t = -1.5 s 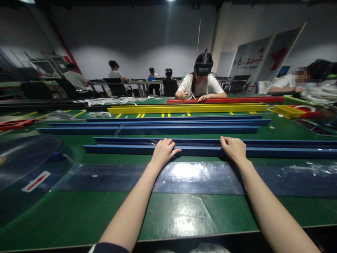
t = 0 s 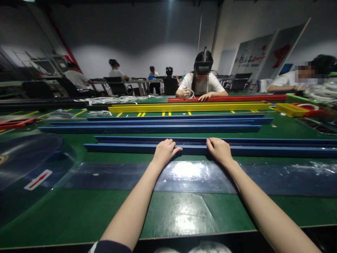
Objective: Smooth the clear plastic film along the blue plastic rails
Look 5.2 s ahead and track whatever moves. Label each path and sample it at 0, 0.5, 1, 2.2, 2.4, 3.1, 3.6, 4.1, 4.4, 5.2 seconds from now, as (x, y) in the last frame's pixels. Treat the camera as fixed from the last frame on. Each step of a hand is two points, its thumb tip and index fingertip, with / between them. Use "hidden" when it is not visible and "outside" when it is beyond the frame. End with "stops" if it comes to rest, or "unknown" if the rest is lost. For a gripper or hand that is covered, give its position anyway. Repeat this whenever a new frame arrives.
left hand: (182, 149)/(174, 150) (181, 150)/(174, 148) (171, 149)/(164, 148) (168, 150)/(162, 151) stops
right hand: (208, 140)/(209, 147) (208, 140)/(209, 147) (208, 138)/(209, 147) (222, 138)/(222, 142) stops

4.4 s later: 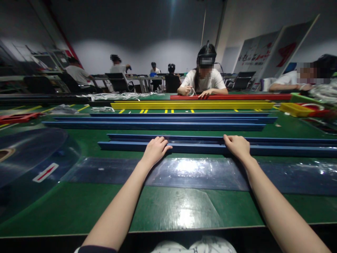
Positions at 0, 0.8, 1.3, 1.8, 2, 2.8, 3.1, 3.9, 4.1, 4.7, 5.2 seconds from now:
right hand: (224, 136)/(224, 141) (224, 136)/(224, 142) (225, 136)/(224, 142) (224, 136)/(224, 141) (224, 136)/(224, 141) (225, 135)/(225, 141) (208, 136)/(209, 141) (198, 138)/(199, 145) stops

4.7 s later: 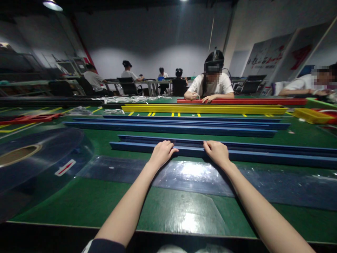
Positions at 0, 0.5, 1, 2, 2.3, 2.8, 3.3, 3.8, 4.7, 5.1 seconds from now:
blue plastic rail with clear film: (223, 153) (223, 152) (222, 152) (222, 153) (222, 153) (228, 154) (226, 154) (224, 154) (225, 154) (231, 154)
left hand: (178, 150)/(172, 151) (178, 150)/(172, 151) (178, 149)/(173, 151) (178, 150)/(173, 150) (177, 150)/(171, 149) (175, 153)/(169, 151) (159, 150)/(154, 150) (159, 150)/(153, 151) (159, 151)/(155, 149) (167, 152)/(167, 149)
right hand: (204, 142)/(205, 150) (204, 143)/(206, 150) (204, 142)/(206, 150) (204, 143)/(206, 150) (205, 142)/(206, 149) (219, 142)/(220, 149) (217, 143)/(220, 150) (206, 146)/(209, 154) (207, 146)/(210, 154) (218, 140)/(219, 144)

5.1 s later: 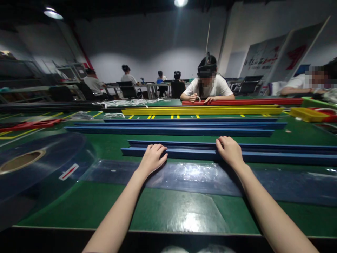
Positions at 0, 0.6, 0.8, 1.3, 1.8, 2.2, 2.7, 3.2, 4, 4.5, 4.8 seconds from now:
blue plastic rail with clear film: (229, 154) (233, 153) (230, 153) (222, 154) (220, 154) (220, 156) (219, 158) (220, 158) (221, 158) (225, 158) (226, 158)
left hand: (167, 154)/(168, 151) (183, 151)/(179, 154) (176, 150)/(171, 153) (149, 145)/(147, 151) (142, 145)/(141, 152) (140, 146)/(139, 152) (137, 147)/(138, 153) (137, 147)/(138, 152) (134, 143)/(134, 148) (167, 149)/(169, 145) (170, 149)/(170, 147)
right hand: (217, 141)/(218, 145) (215, 143)/(215, 145) (204, 147)/(203, 144) (188, 145)/(190, 143) (189, 146)/(190, 146) (195, 147)/(195, 147) (199, 147)/(200, 150) (199, 147)/(199, 149) (199, 148)/(198, 149) (200, 146)/(204, 151) (200, 146)/(203, 150)

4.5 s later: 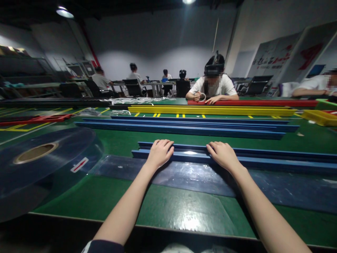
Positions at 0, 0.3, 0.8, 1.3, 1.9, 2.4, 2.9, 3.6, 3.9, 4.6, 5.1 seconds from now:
blue plastic rail with clear film: (233, 159) (234, 159) (232, 156) (230, 155) (223, 156) (222, 152) (222, 150) (224, 146) (221, 145) (204, 141) (202, 137)
left hand: (173, 148)/(175, 144) (176, 147)/(176, 145) (160, 144)/(163, 141) (161, 143)/(163, 142) (184, 149)/(182, 145) (175, 143)/(176, 141) (171, 140)/(172, 138) (170, 135)/(168, 133) (200, 142)/(198, 136) (182, 135)/(182, 133) (182, 135)/(183, 132)
right hand: (207, 146)/(210, 151) (206, 146)/(209, 150) (211, 144)/(213, 147) (217, 142)/(219, 150) (208, 143)/(210, 152) (213, 142)/(215, 147) (223, 140)/(223, 144) (217, 145)/(220, 137) (208, 146)/(211, 138) (218, 143)/(219, 136) (218, 142)/(214, 134)

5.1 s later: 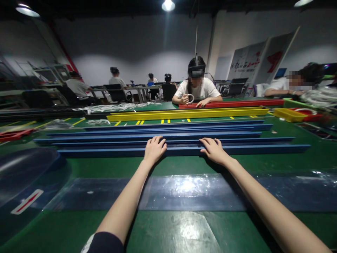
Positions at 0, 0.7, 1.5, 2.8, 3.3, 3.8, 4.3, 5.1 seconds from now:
blue plastic rail with clear film: (183, 148) (177, 144) stops
blue plastic rail: (177, 127) (177, 127) (177, 127) (175, 128) (178, 128) (180, 117) (190, 135) (205, 150)
left hand: (166, 144)/(167, 141) (170, 139)/(172, 133) (171, 137)/(172, 132) (172, 126)/(169, 124) (172, 126)/(168, 123) (171, 121)/(168, 112) (189, 136)/(181, 126) (214, 151)/(200, 139)
right hand: (203, 149)/(199, 140) (205, 144)/(202, 136) (204, 141)/(201, 134) (185, 126)/(188, 123) (186, 125)/(191, 123) (189, 120)/(194, 112) (210, 137)/(214, 127) (235, 150)/(239, 138)

